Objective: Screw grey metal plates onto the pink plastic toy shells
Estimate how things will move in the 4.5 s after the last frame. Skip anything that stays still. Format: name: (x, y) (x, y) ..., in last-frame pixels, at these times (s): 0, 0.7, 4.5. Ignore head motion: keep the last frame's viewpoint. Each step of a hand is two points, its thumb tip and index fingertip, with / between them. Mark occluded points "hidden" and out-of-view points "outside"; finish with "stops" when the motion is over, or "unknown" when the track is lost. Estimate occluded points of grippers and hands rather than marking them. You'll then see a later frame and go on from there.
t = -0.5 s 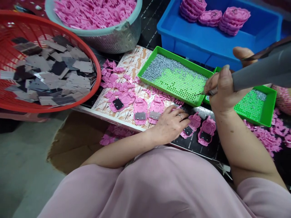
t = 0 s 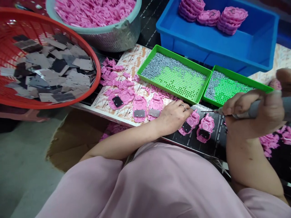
pink shell with black plate: (189, 123) (190, 134) (189, 133)
left hand: (188, 114)/(191, 112) (188, 126)/(187, 117) (143, 124)/(144, 109)

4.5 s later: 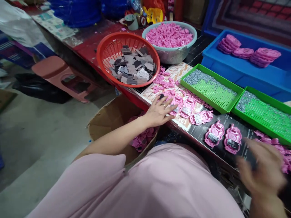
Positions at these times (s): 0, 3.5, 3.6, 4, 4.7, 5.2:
stack of pink toy shells: (265, 57) hidden hidden (210, 128) (210, 129) (224, 129)
left hand: (173, 117)/(176, 106) (170, 110)/(176, 106) (172, 110)/(178, 105) (206, 139)/(213, 114) (204, 134)/(211, 111) (205, 134)/(212, 112)

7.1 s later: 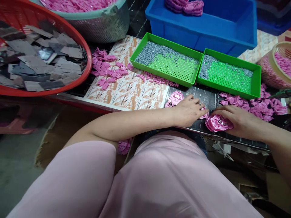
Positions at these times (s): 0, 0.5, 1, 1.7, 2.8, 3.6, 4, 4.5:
stack of pink toy shells: (219, 122) (212, 120) (201, 109) (214, 119) (216, 117) (234, 124) (216, 124) (233, 133)
pink toy shell with face: (203, 113) (194, 106) (172, 106) (172, 99) stops
pink toy shell with face: hidden hidden (185, 110) (196, 106) (187, 115) (175, 109) stops
left hand: (197, 115)/(207, 111) (190, 114)/(201, 110) (168, 117)/(177, 109) (196, 114)/(200, 102) (190, 115)/(195, 114) (212, 124)/(207, 105) (205, 121)/(198, 106) (213, 130)/(222, 113)
right hand: (223, 123)/(212, 115) (219, 118)/(205, 114) (207, 107)/(191, 103) (219, 120)/(209, 111) (222, 114)/(208, 109) (243, 122)/(226, 117) (223, 118)/(210, 117) (235, 133)/(228, 125)

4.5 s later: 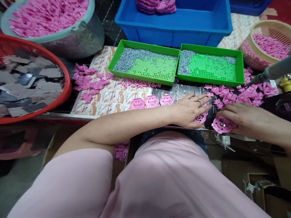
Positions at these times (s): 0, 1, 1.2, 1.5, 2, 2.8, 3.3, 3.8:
green perforated screw tray: (144, 63) (144, 63) (144, 63) (144, 63) (149, 61) (146, 59) (146, 54) (145, 61)
pink toy shell with face: (202, 114) (189, 112) (186, 113) stops
pink toy shell with face: hidden (208, 112) (205, 113) (203, 111) (195, 115) stops
left hand: (202, 125)/(209, 106) (190, 125)/(195, 107) (178, 106)/(184, 95) (141, 82)/(141, 75) (145, 75)/(144, 75) (145, 77)/(149, 76) (174, 86)/(177, 76) (147, 92)/(151, 88)
right hand: (226, 124)/(218, 117) (214, 121)/(207, 106) (210, 122)/(203, 110) (203, 108)/(199, 96) (172, 98)/(168, 93) (174, 73)/(177, 71) (174, 67)/(176, 65) (169, 78)/(171, 79)

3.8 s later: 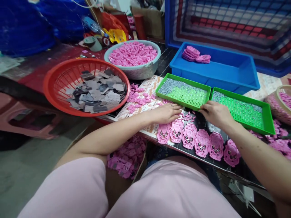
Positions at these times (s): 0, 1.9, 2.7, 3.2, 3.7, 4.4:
green perforated screw tray: (184, 92) (185, 93) (184, 91) (180, 96) (178, 100) (180, 97)
left hand: (180, 116)/(183, 112) (159, 90)/(156, 89) (157, 81)/(157, 82) (153, 82)/(152, 85) (146, 83)/(145, 89) (145, 82)/(145, 85)

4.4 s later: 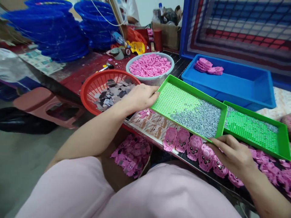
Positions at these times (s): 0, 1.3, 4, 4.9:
green perforated screw tray: (189, 108) (199, 95) (185, 65) (193, 95)
left hand: (159, 93)/(159, 95) (161, 87)/(157, 77) (165, 75)/(168, 75) (185, 84)/(188, 84)
right hand: (211, 142)/(211, 136) (212, 126)/(213, 124) (176, 106)/(175, 101) (207, 116)/(208, 111)

